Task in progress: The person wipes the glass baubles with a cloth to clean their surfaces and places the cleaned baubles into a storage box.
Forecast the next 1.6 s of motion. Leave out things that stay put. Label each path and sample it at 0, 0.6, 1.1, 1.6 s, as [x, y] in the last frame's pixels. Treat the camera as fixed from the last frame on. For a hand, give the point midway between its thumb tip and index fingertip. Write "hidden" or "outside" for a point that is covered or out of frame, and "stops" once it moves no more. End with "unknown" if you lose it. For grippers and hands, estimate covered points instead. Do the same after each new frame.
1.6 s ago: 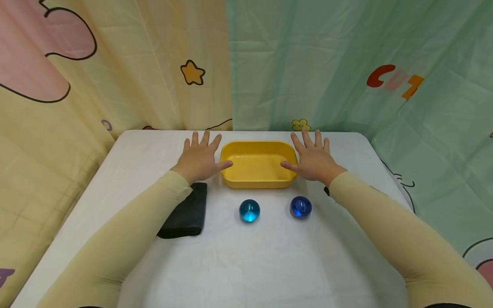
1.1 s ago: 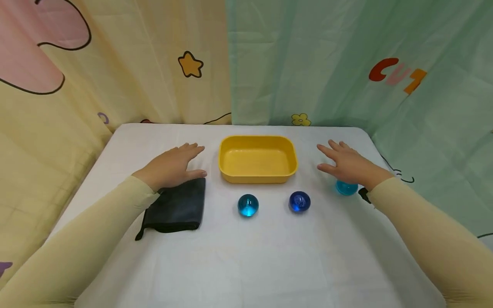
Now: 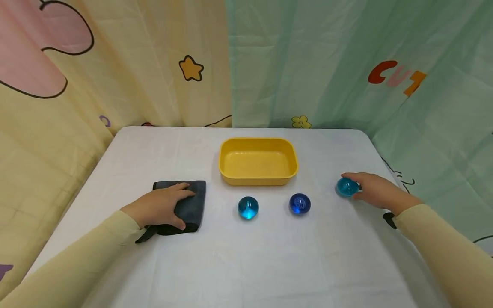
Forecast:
dark gray cleaning cloth: [183, 208] [182, 204] [170, 190] [204, 166]
light blue glass bauble: [347, 187] [346, 187] [342, 176] [300, 168]
left hand: [189, 212] [187, 207] [175, 185] [196, 164]
right hand: [348, 188] [347, 188] [341, 178] [302, 171]

